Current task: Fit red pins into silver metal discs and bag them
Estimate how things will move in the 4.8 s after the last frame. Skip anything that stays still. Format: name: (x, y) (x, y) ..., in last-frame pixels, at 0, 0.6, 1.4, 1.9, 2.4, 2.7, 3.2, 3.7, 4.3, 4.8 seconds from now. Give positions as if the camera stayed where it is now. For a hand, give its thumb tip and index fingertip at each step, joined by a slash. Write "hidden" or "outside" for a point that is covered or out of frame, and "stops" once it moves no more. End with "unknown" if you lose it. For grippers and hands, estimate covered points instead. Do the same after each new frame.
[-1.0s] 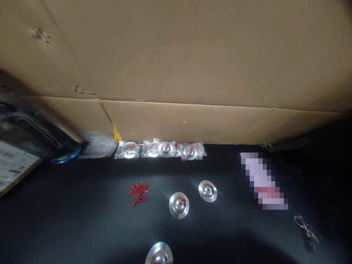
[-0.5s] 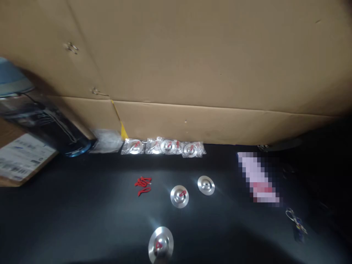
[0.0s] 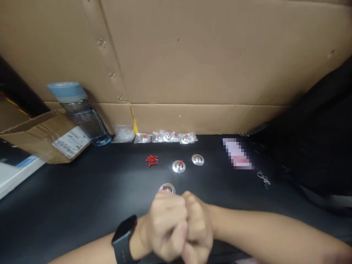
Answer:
silver metal disc with red pin: (167, 190) (168, 193) (173, 168) (178, 170) (179, 165) (183, 163) (188, 155) (194, 152) (190, 164) (195, 174)
silver metal disc with red pin: (179, 166) (178, 167) (176, 169) (180, 171) (181, 165) (184, 162) (190, 155) (195, 151) (191, 164) (196, 173)
small clear plastic bag: hidden hidden hidden hidden hidden (124, 133) (136, 131) (181, 166) (179, 168) (180, 165)
left hand: (193, 230)/(176, 248) (168, 198)/(169, 186) (172, 166)/(172, 167) (174, 171)/(174, 173) (132, 145)/(134, 146) (128, 148)/(131, 144) (136, 143)/(140, 137) (178, 183)/(181, 184) (180, 196)/(184, 189) (180, 197)/(189, 183)

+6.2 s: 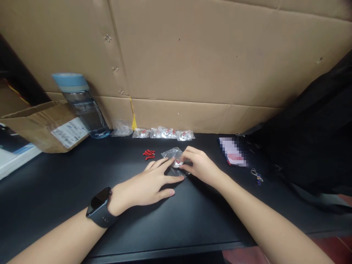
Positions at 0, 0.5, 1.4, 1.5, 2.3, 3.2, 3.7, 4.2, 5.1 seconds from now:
silver metal disc with red pin: (177, 164) (176, 160) (175, 153) (174, 152) (175, 153) (175, 160) (178, 161) (144, 130) (146, 134)
silver metal disc with red pin: (178, 164) (176, 159) (175, 152) (174, 152) (175, 153) (175, 160) (178, 161) (144, 130) (146, 134)
small clear plastic bag: (174, 161) (178, 167) (175, 159) (174, 158) (174, 154) (175, 160) (177, 161) (144, 130) (146, 134)
left hand: (172, 192)/(185, 179) (175, 187)/(181, 173) (170, 172)/(173, 163) (169, 171)/(174, 161) (168, 161)/(168, 157) (167, 163)/(172, 158) (172, 162)/(170, 149) (142, 131)/(135, 121) (153, 159)/(151, 160)
right hand: (181, 166)/(182, 164) (180, 168)/(177, 162) (184, 175)/(178, 163) (184, 174)/(177, 163) (185, 163)/(179, 162) (183, 161)/(176, 153) (184, 155)/(178, 148) (193, 151)/(187, 146) (194, 159)/(190, 151)

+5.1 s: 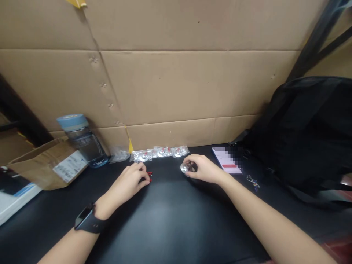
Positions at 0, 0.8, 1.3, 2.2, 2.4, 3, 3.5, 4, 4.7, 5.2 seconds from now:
silver metal disc: (185, 168) (166, 178) (164, 182) (161, 184) (163, 184) (168, 192) (170, 203) stops
silver metal disc: hidden hidden hidden hidden hidden hidden (183, 173) (188, 172) (184, 172) (173, 176)
red pin: (150, 176) (167, 181) (165, 182) (165, 182) (165, 183) (172, 187) (174, 199) stops
red pin: hidden hidden hidden hidden hidden hidden hidden hidden (149, 178) (165, 181)
left hand: (150, 180)/(148, 182) (165, 182)/(167, 181) (165, 181)/(168, 184) (161, 182)/(163, 183) (163, 182)/(164, 183) (169, 191)/(172, 186) (170, 202)/(176, 199) (147, 174)/(148, 169) (151, 177)/(151, 178) (165, 182)/(163, 178)
right hand: (189, 174)/(184, 167) (171, 188)/(171, 171) (170, 192)/(168, 179) (168, 188)/(168, 184) (169, 184)/(168, 185) (174, 182)/(173, 185) (178, 176)/(177, 177) (189, 175)/(185, 171) (185, 178)/(181, 168) (175, 184)/(177, 165)

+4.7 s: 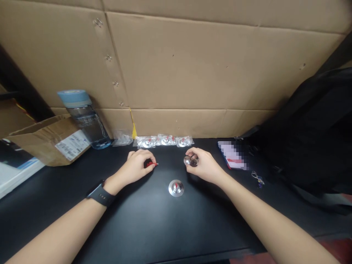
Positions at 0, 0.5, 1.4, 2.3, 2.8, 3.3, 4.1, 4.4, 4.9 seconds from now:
silver metal disc: (190, 161) (181, 163) (174, 171) (172, 170) (171, 169) (174, 174) stops
red pin: (153, 164) (171, 168) (168, 170) (168, 169) (168, 168) (171, 170) (177, 173) stops
left hand: (155, 163)/(155, 164) (171, 169)/(169, 165) (174, 173)/(169, 161) (175, 171)/(167, 160) (172, 168)/(165, 161) (166, 170)/(173, 171) (169, 175)/(177, 175) (169, 174)/(176, 176) (168, 174)/(173, 175)
right hand: (190, 167)/(187, 157) (182, 171)/(186, 153) (176, 183)/(179, 167) (172, 184)/(179, 169) (173, 185)/(175, 167) (177, 183)/(172, 164) (179, 179)/(174, 163) (178, 180)/(173, 165) (178, 183)/(173, 166)

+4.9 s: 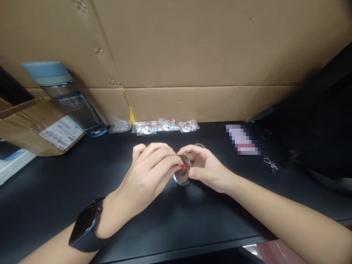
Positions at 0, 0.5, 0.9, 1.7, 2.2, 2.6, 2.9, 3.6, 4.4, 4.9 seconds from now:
silver metal disc: (184, 166) (180, 164) (180, 164) (175, 162) (177, 166) (178, 164) (180, 160) (178, 167) (184, 166) (179, 163)
red pin: (184, 166) (174, 163) (173, 164) hidden hidden hidden (185, 160) (182, 164) (184, 160) (183, 159)
left hand: (174, 165)/(180, 165) (173, 162)/(177, 162) (174, 164)/(179, 164) (179, 162)/(179, 160) (181, 163)/(180, 165) (180, 162)/(181, 163) (191, 177)/(182, 152) (185, 171)/(187, 163) (188, 177)/(181, 154) (186, 173)/(174, 148)
right hand: (187, 175)/(178, 155) (181, 184)/(179, 153) (179, 183)/(178, 153) (186, 170)/(179, 161) (185, 164)/(181, 164) (185, 160)/(184, 164) (188, 157)/(186, 163) (189, 157)/(188, 162) (187, 155)/(186, 159) (187, 159)/(186, 160)

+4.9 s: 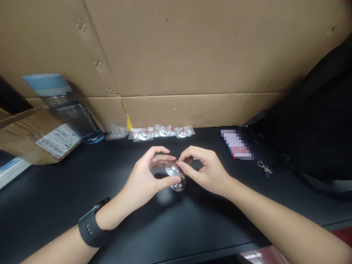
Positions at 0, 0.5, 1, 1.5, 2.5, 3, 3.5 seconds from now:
silver metal disc: (173, 169) (171, 167) (172, 167) (172, 160) (171, 159) (172, 162) (171, 164)
left hand: (180, 179)/(169, 154) (178, 178)/(169, 154) (178, 174)/(165, 152) (175, 165)/(162, 166) (168, 161)/(170, 162) (169, 163)/(171, 165) (179, 163)/(180, 162)
right hand: (181, 165)/(180, 166) (179, 170)/(176, 170) (179, 178)/(172, 166) (178, 160)/(173, 158) (178, 160)/(175, 163) (177, 162)/(181, 165) (173, 176)/(183, 165)

